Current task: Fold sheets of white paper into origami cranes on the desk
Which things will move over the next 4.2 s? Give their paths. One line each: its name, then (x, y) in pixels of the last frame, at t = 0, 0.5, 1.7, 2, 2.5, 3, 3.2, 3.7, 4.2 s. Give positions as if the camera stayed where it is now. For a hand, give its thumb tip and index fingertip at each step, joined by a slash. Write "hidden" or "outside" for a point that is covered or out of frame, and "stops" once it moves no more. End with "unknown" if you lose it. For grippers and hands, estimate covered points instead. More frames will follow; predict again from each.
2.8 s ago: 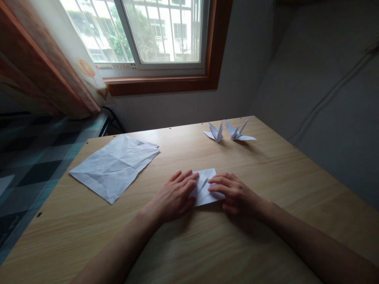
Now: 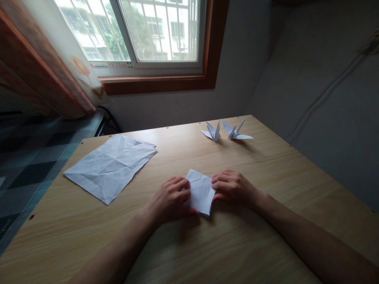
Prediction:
partly folded white origami paper: (200, 192) (201, 188) (199, 185) (202, 183) (199, 182) (200, 187) (199, 186) (198, 186) (202, 177)
left hand: (200, 213)/(185, 204) (189, 193)/(185, 199) (194, 204)/(204, 194) (195, 196)/(201, 196) (194, 195)/(196, 196) (196, 189)/(190, 192) (194, 186)/(188, 187) (186, 179)/(180, 155) (204, 202)/(204, 193)
right hand: (212, 201)/(216, 193) (215, 189)/(213, 192) (198, 212)/(195, 196) (201, 209)/(195, 195) (206, 204)/(200, 200) (208, 192)/(215, 196) (208, 191)/(213, 194) (212, 192)/(203, 192) (205, 198)/(201, 186)

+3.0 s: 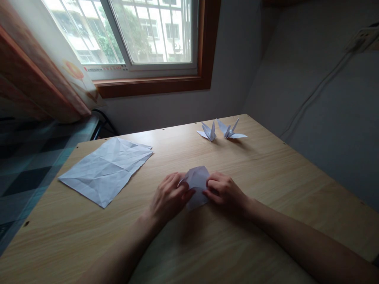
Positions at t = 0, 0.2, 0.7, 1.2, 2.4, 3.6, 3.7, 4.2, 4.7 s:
partly folded white origami paper: (197, 187) (195, 186) (195, 186) (198, 177) (198, 176) (200, 179) (201, 179) (199, 186) (201, 184)
left hand: (193, 189)/(186, 192) (191, 186)/(185, 188) (183, 180)/(176, 156) (200, 202)/(200, 193) (196, 201)/(203, 198) (200, 211)/(206, 200) (200, 212)/(206, 200) (195, 197)/(192, 193) (194, 195)/(199, 182)
right hand: (204, 192)/(211, 195) (204, 190)/(210, 194) (209, 191)/(200, 192) (202, 197)/(197, 186) (208, 179)/(199, 165) (203, 174)/(203, 150) (204, 173)/(204, 150) (208, 182)/(200, 180) (200, 206)/(200, 200)

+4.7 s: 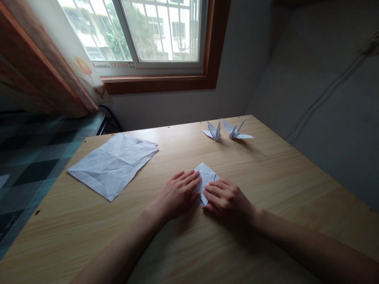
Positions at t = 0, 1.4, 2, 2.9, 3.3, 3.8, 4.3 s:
partly folded white origami paper: (205, 182) (202, 178) (203, 178) (203, 180) (202, 179) (201, 176) (200, 175)
left hand: (198, 193)/(203, 181) (199, 194)/(196, 164) (200, 196)/(202, 179) (204, 206)/(196, 173) (200, 197)/(199, 191) (192, 182)/(189, 186) (196, 191)/(201, 190)
right hand: (204, 204)/(204, 198) (207, 177)/(204, 176) (200, 201)/(200, 184) (212, 197)/(207, 178) (213, 193)/(214, 192) (211, 186)/(213, 190) (213, 185)/(207, 185)

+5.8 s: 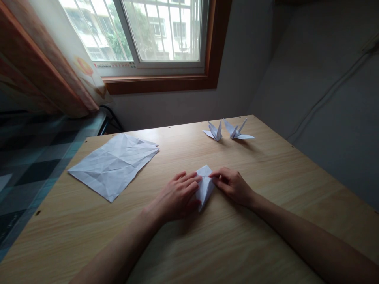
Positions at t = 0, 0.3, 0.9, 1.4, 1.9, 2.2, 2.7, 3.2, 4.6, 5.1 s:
left hand: (198, 202)/(199, 193) (202, 207)/(199, 193) (203, 210)/(203, 190) (203, 210)/(209, 191) (202, 206)/(207, 191) (203, 210)/(204, 187) (207, 221)/(205, 182) (204, 215)/(202, 171) (198, 193)/(194, 194) (190, 189)/(190, 194)
right hand: (214, 181)/(209, 179) (212, 181)/(207, 175) (215, 180)/(210, 178) (215, 179)/(210, 180) (210, 186)/(211, 180) (205, 198)/(211, 183) (206, 200)/(207, 171) (214, 201)/(213, 189) (218, 180)/(215, 184) (209, 209)/(208, 200)

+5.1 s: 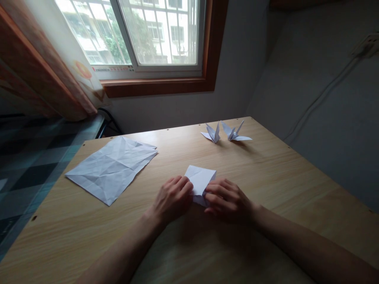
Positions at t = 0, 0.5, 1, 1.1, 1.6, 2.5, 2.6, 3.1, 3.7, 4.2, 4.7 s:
partly folded white origami paper: (200, 183) (197, 182) (200, 181) (200, 181) (200, 181) (197, 179) (197, 179) (196, 178) (192, 180) (197, 181) (202, 176)
left hand: (189, 191)/(189, 196) (195, 199)/(194, 203) (191, 205)/(201, 196) (189, 198)/(197, 192) (190, 190)/(189, 193) (188, 184)/(189, 163) (187, 183)/(189, 162) (186, 180)/(188, 169) (183, 172)/(183, 177) (188, 180)/(183, 184) (200, 194)/(199, 191)
right hand: (208, 211)/(207, 202) (199, 218)/(192, 201) (203, 210)/(198, 195) (203, 210)/(198, 193) (204, 208)/(202, 196) (205, 194)/(202, 197) (205, 195)/(201, 197) (204, 195)/(201, 197) (202, 210)/(198, 208) (203, 206)/(197, 200) (204, 203)/(198, 194)

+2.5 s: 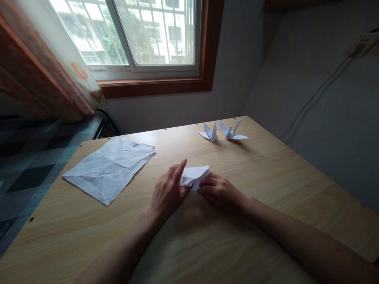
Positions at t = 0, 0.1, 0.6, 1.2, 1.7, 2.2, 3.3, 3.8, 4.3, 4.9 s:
partly folded white origami paper: (195, 178) (195, 178) (193, 178) (189, 179) (194, 180) (200, 175) (205, 172) (204, 172) (206, 172) (203, 173)
left hand: (186, 183)/(186, 162) (185, 182)/(186, 162) (183, 179)/(185, 168) (180, 171)/(180, 176) (185, 179)/(180, 183) (197, 193)/(197, 190) (191, 197)/(201, 191) (198, 200)/(202, 199) stops
right hand: (202, 192)/(199, 195) (202, 193)/(199, 196) (202, 194)/(198, 196) (199, 208)/(196, 206) (200, 205)/(194, 199) (202, 201)/(196, 193) (209, 182)/(210, 188) (205, 184)/(203, 169) (219, 180)/(212, 177) (209, 172)/(202, 156)

